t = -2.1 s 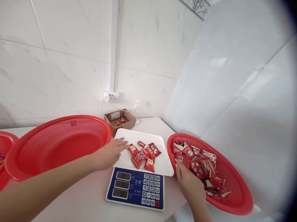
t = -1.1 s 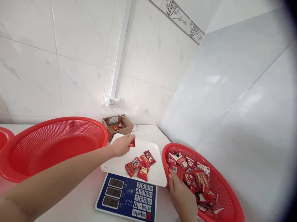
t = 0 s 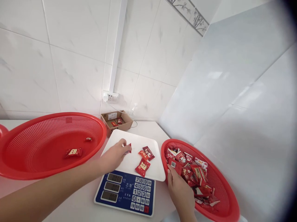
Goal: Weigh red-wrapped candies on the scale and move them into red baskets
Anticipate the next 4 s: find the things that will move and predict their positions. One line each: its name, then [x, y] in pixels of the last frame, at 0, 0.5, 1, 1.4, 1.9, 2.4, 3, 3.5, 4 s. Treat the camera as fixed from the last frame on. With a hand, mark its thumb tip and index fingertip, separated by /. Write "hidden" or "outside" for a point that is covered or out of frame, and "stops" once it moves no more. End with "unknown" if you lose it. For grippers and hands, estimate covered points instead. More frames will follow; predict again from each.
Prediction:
red candy with black lettering: [128, 148] [103, 142] [81, 137] stops
red candy with yellow label: [142, 167] [142, 167] [142, 169] [100, 145] [77, 155] stops
orange-red square candy: [143, 155] [143, 155] [143, 155] [143, 155] [143, 155] [143, 155] [133, 152] [126, 143] [38, 154]
dark red candy with white print: [148, 153] [148, 153] [148, 153] [148, 153] [146, 152] [136, 151] [133, 154] [130, 157] [86, 150]
left hand: [123, 151]/[131, 152] [89, 144]/[91, 138] [112, 177]/[116, 179] [116, 202]/[120, 204] [96, 163]/[101, 165] [102, 167]/[108, 166] [101, 166]/[107, 166] [99, 165]/[106, 164] [94, 166]/[104, 161]
right hand: [170, 172]/[168, 166] [170, 170]/[169, 165] [142, 173]/[137, 167] [108, 146]/[110, 133] [141, 155]/[142, 147] [135, 152]/[132, 148] [131, 156]/[133, 151] [127, 142]/[126, 140] [92, 135]/[93, 128]

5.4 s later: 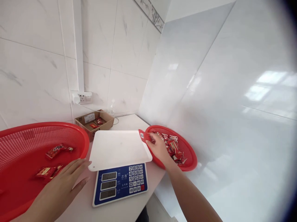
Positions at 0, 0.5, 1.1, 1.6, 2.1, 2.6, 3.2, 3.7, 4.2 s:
large red packet with yellow characters: [145, 136] [115, 148] stops
small red candy: hidden hidden hidden hidden hidden [148, 145] [127, 160] stops
red and grey candy: hidden hidden hidden hidden hidden [150, 138] [125, 153] stops

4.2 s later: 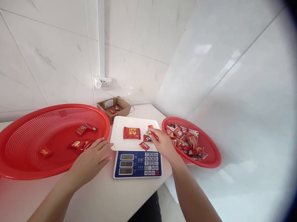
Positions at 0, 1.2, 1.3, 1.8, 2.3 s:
small red and gold candy: [151, 128] [145, 136] stops
slim red candy: [155, 135] [163, 143] [156, 141] [148, 143] [148, 143]
right hand: [151, 134]/[146, 128] [158, 140]/[159, 134] [151, 140]/[152, 131] [173, 139]/[175, 133] [171, 141]/[170, 137]

